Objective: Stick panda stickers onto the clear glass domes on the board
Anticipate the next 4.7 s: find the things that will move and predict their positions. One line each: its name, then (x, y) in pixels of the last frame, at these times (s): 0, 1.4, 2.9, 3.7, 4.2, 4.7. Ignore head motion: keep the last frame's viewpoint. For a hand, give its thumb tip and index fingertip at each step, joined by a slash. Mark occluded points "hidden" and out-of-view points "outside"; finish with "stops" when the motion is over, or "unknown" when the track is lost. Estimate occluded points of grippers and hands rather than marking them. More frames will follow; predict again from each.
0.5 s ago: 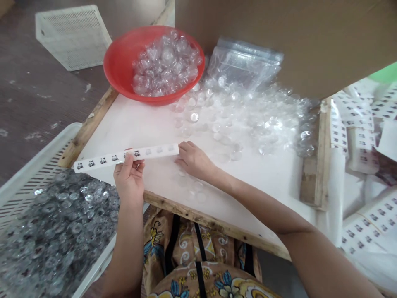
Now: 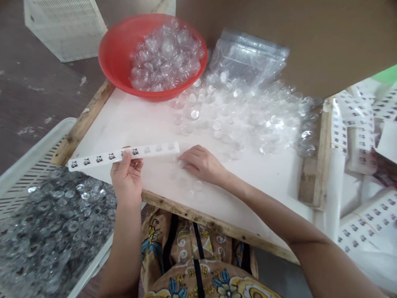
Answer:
right hand: (184, 165)/(179, 161) (204, 206)/(201, 175) (227, 176)/(225, 166) (234, 165)/(231, 157) (250, 156)/(247, 153) (246, 167)/(244, 165)

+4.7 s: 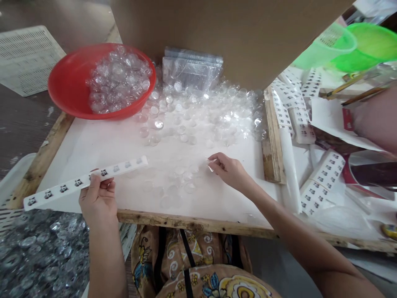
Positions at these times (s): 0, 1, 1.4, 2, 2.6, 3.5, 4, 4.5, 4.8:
right hand: (211, 163)/(210, 162) (204, 189)/(198, 182) (199, 192)/(197, 193) (212, 180)/(208, 176) (208, 165)/(201, 161) (213, 163)/(209, 159) (212, 161)/(208, 160) (221, 163)/(216, 161) (220, 156)/(216, 149)

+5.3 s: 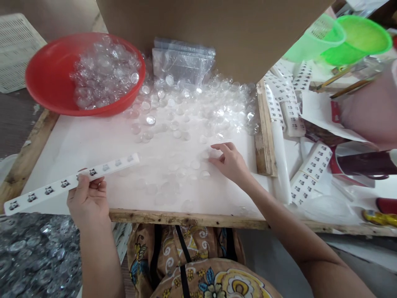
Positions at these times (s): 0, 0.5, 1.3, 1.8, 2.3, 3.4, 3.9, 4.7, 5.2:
white panda sticker strip: (76, 180) (74, 180) (75, 180) (76, 180) (74, 180) (78, 197) (70, 225) (87, 217) (95, 222)
panda sticker: (93, 172) (91, 172) (93, 172) (93, 171) (92, 172) (96, 188) (92, 208) (129, 163) (122, 162)
panda sticker: hidden hidden hidden hidden hidden (82, 195) (86, 212) (99, 210) (99, 218)
panda sticker: (65, 184) (63, 185) (65, 184) (65, 183) (64, 184) (65, 202) (71, 223) (87, 218) (86, 225)
panda sticker: (49, 190) (48, 191) (50, 189) (49, 190) (47, 190) (43, 213) (48, 237) (66, 228) (65, 235)
panda sticker: (32, 197) (31, 198) (33, 196) (32, 197) (31, 197) (16, 226) (19, 255) (42, 241) (42, 246)
panda sticker: (14, 205) (13, 205) (14, 203) (14, 205) (13, 205) outside outside (12, 256) (16, 257)
left hand: (88, 174)/(84, 173) (88, 173)/(85, 173) (88, 173)/(85, 172) (88, 173)/(85, 173) (88, 173)/(84, 173) (90, 190)/(89, 186) (83, 215)/(94, 204) (97, 214)/(106, 205) (96, 222)/(107, 211)
right hand: (210, 158)/(210, 149) (207, 161)/(204, 157) (208, 146)/(205, 143) (219, 151)/(216, 149) (203, 153)/(199, 148) (154, 169)/(148, 167) (105, 204)/(102, 206) (135, 159)/(136, 160) (129, 155)/(124, 156)

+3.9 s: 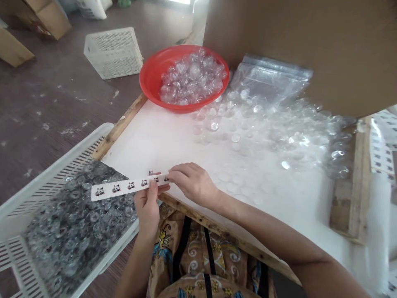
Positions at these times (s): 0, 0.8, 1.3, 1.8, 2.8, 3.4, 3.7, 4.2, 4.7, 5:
white panda sticker strip: (144, 184) (150, 184) (155, 191) (155, 192) (163, 193) (157, 192) (158, 190) (164, 193) stops
panda sticker: (167, 179) (190, 155) (184, 151) (180, 143) stops
panda sticker: (156, 180) (160, 183) (160, 189) (164, 191) (175, 166) stops
panda sticker: (144, 183) (149, 184) (148, 190) (155, 192) (155, 191) (156, 191) (158, 189) (185, 158) (184, 162) (181, 162)
panda sticker: (131, 185) (135, 185) (135, 190) (142, 192) (142, 189) (146, 188) stops
panda sticker: (116, 189) (123, 186) (123, 190) (131, 192) (132, 188) (137, 185) stops
panda sticker: (99, 192) (107, 187) (110, 189) (117, 192) (120, 186) (125, 181) stops
left hand: (155, 181)/(160, 176) (158, 185)/(163, 181) (158, 191)/(164, 187) (164, 193)/(169, 187) (154, 193)/(170, 190) (171, 199)/(173, 203) (177, 196)/(174, 204) (177, 197)/(177, 194) stops
right hand: (171, 180)/(167, 181) (194, 153)/(194, 154) (189, 148)/(184, 147) (169, 189)/(163, 190) (178, 164)/(177, 166) (159, 189)/(160, 192) (162, 187)/(163, 190) (188, 157)/(191, 159) (188, 160)/(187, 161) (185, 158)/(181, 157)

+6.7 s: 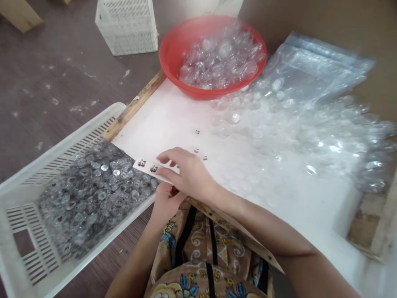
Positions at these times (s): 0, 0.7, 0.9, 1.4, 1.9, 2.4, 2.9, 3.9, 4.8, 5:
white panda sticker strip: (164, 173) (175, 182) (176, 182) (164, 175) (180, 183) (177, 182) (177, 181) (165, 199) (161, 177) (163, 175)
panda sticker: (154, 169) (203, 172) (201, 174) (201, 170) (201, 166) stops
panda sticker: (141, 163) (139, 163) (140, 163) (141, 161) (183, 146) (223, 145) (210, 141) (183, 147) stops
left hand: (191, 188)/(185, 197) (191, 190)/(190, 189) (191, 191)/(191, 188) (192, 191)/(188, 194) (191, 189)/(190, 191) (192, 189)/(191, 187) (192, 189)/(191, 186) (181, 197)/(196, 201) (177, 174)/(177, 169) (177, 175)/(176, 170)
right hand: (161, 168)/(159, 162) (206, 170)/(208, 172) (204, 172)/(204, 174) (163, 162)/(161, 157) (187, 148)/(190, 147) (225, 145)/(227, 144) (213, 142)/(210, 140) (206, 181)/(205, 185) (216, 173)/(213, 176) (233, 157)/(233, 160)

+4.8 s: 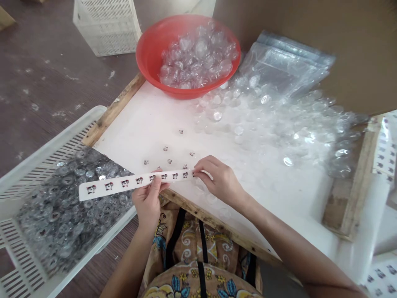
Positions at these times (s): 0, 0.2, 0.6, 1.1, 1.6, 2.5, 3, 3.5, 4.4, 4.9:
left hand: (159, 177)/(159, 171) (158, 177)/(159, 172) (161, 179)/(162, 174) (161, 179)/(162, 174) (160, 178)/(160, 171) (161, 186)/(163, 183) (161, 186)/(164, 181) (162, 180)/(163, 175) stops
right hand: (198, 172)/(194, 175) (212, 155)/(213, 158) (208, 155)/(209, 156) (198, 152)/(191, 145) (188, 177)/(187, 177) (197, 178)/(199, 180) (197, 167)/(197, 153) (177, 179)/(176, 178) (216, 161)/(215, 162) (184, 167)/(181, 164)

